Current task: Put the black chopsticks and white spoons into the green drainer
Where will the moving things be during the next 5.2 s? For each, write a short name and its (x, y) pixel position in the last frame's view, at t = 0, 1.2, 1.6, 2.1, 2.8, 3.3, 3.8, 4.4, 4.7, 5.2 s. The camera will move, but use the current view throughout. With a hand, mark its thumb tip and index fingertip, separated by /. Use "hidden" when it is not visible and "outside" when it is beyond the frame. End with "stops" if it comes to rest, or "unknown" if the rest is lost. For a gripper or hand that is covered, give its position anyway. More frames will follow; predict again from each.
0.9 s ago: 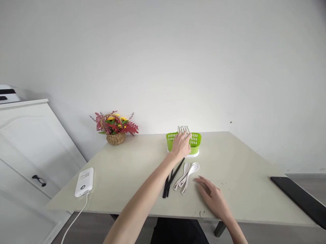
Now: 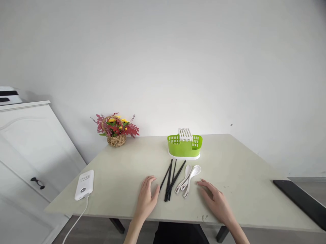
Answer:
pair of black chopsticks: (176, 178) (176, 178) (176, 178) (176, 177) (175, 176) (174, 173) (173, 172) (176, 168) (183, 173) (184, 173)
left hand: (157, 187)/(157, 181) (159, 189)/(160, 185) (172, 187)/(171, 184) (170, 188)/(167, 190) (169, 186)/(166, 191) (165, 182)/(167, 186) (161, 179)/(164, 184) (158, 179)/(163, 181) (162, 182)/(168, 183) (163, 182)/(169, 193)
right hand: (202, 189)/(197, 185) (202, 190)/(198, 186) (202, 189)/(197, 185) (202, 189)/(198, 185) (202, 189)/(198, 185) (203, 190)/(198, 185) (203, 189)/(198, 185) (204, 182)/(200, 181) (187, 171)/(184, 173) (192, 165)/(187, 169)

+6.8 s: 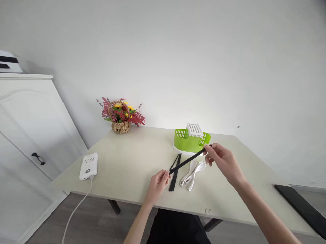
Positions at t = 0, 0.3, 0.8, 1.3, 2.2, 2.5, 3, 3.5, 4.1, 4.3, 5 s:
pair of black chopsticks: (191, 159) (188, 147) (186, 125) (183, 128) (186, 125) stops
pair of black chopsticks: (176, 174) (176, 174) (176, 174) (176, 174) (176, 174) (176, 174) (176, 174) (175, 175) (173, 174) (174, 175) (177, 165)
pair of black chopsticks: (174, 163) (174, 163) (174, 163) (174, 163) (174, 163) (174, 163) (174, 163) (174, 163) (171, 170) (170, 171) (174, 162)
left hand: (169, 172)/(171, 181) (167, 169)/(171, 172) (168, 171)/(172, 176) (168, 171)/(171, 178) (161, 168)/(159, 178) (163, 169)/(160, 180) (166, 169)/(162, 181) (166, 169)/(162, 181) (165, 169)/(162, 180) (165, 169)/(162, 179) (165, 170)/(168, 175)
right hand: (206, 146)/(206, 154) (199, 132)/(202, 140) (191, 112)/(194, 116) (186, 118)/(188, 121) (180, 142)/(182, 144) (182, 157)/(182, 158) (179, 167)/(180, 171) (178, 170)/(178, 173) (176, 170)/(177, 173) (175, 171)/(177, 173) (176, 165)/(178, 169)

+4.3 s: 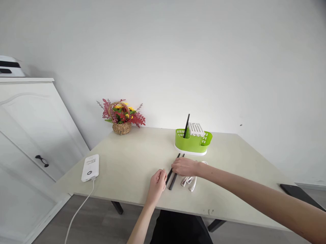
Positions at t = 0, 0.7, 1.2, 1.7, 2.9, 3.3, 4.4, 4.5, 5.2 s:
pair of black chopsticks: (175, 175) (178, 165) (178, 159) (178, 154) (179, 154) (179, 154) (179, 154) (179, 154) (185, 123)
pair of black chopsticks: (172, 171) (175, 162) (176, 160) (176, 156) (177, 156) (176, 156) (176, 156) (176, 157) (172, 167)
left hand: (166, 169)/(164, 180) (166, 171)/(170, 175) (169, 176)/(174, 181) (169, 175)/(175, 181) (172, 176)/(178, 175) (172, 177)/(178, 175) (171, 176)/(177, 171) (169, 175)/(176, 171) (165, 170)/(167, 169)
right hand: (177, 171)/(178, 173) (177, 165)/(180, 169) (179, 161)/(185, 158) (177, 147)/(183, 147) (183, 139)/(187, 140) (183, 138)/(187, 140) (183, 139)/(191, 141) (183, 139)/(191, 141) (193, 111)/(201, 115)

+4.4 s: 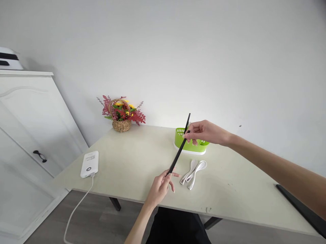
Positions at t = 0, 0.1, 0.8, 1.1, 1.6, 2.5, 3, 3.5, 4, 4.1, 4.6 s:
pair of black chopsticks: (179, 152) (179, 153) (187, 122) (189, 121) (185, 126) stops
pair of black chopsticks: (178, 154) (178, 155) (172, 165) (172, 165) (172, 165) (170, 171) (171, 169) (168, 166) (170, 159) (172, 159) (183, 138)
left hand: (171, 174)/(176, 169) (169, 173)/(176, 170) (165, 168)/(166, 168) (166, 169)/(166, 171) (167, 170)/(168, 173) (167, 171)/(166, 172) (166, 172)/(165, 174) (156, 168)/(158, 173) (161, 163)/(161, 167) (162, 163)/(163, 167) (168, 160)/(167, 157)
right hand: (184, 138)/(192, 139) (184, 137)/(192, 139) (195, 110)/(202, 114) (191, 111)/(196, 114) (182, 118)/(186, 120) (183, 147)/(179, 149) (184, 156)/(183, 161) (181, 156)/(181, 162) (176, 151)/(175, 153) (175, 146)/(176, 150) (188, 122)/(190, 127)

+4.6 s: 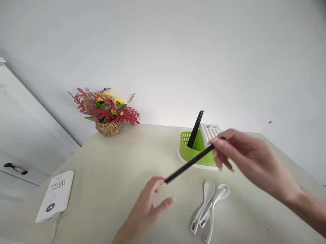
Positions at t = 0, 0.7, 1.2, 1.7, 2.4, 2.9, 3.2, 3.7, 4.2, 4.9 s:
pair of black chopsticks: (195, 160) (195, 129) (192, 131) (195, 129) stops
white soup spoon: (214, 207) (214, 207) (214, 207) (214, 207) (214, 207) (214, 207) (216, 208) (221, 213) (227, 222) (199, 125)
left hand: (171, 196)/(169, 185) (165, 156)/(167, 161) (166, 158)/(168, 164) (166, 158)/(168, 164) (168, 159)/(169, 164) (168, 160)/(169, 164) (168, 160)/(170, 163) (168, 160)/(170, 163) (168, 160)/(169, 164) (168, 160)/(168, 166)
right hand: (214, 143)/(213, 150) (195, 113)/(202, 120) (188, 117)/(195, 123) (194, 106)/(195, 110) (216, 186)/(230, 194) (231, 193)/(220, 189) (227, 188)/(230, 199) (230, 189)/(230, 193) (230, 209)/(241, 217) (209, 115)/(210, 119)

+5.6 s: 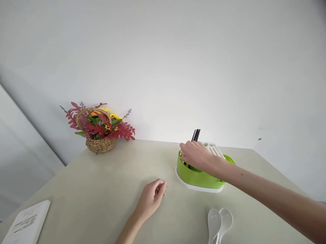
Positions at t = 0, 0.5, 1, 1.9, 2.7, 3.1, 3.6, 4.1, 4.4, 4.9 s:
white soup spoon: (185, 149) (178, 150) (181, 155) stops
white soup spoon: (213, 228) (213, 228) (213, 228) (217, 229) (214, 159) (204, 151) (197, 162) (186, 161) (182, 158) (184, 159)
left hand: (167, 184)/(167, 192) (167, 184)/(167, 192) (165, 184)/(163, 191) (155, 179)/(144, 187) (156, 180)/(145, 188) (157, 180)/(146, 189) (159, 181)/(148, 189) stops
right hand: (187, 153)/(186, 156) (175, 153)/(177, 150) (192, 172)/(193, 180) (216, 214)/(217, 216) (234, 162)/(231, 161) (222, 146)/(222, 147) (199, 158)/(206, 166) (191, 162)/(192, 167) (185, 161)/(188, 163) (210, 215)/(214, 225)

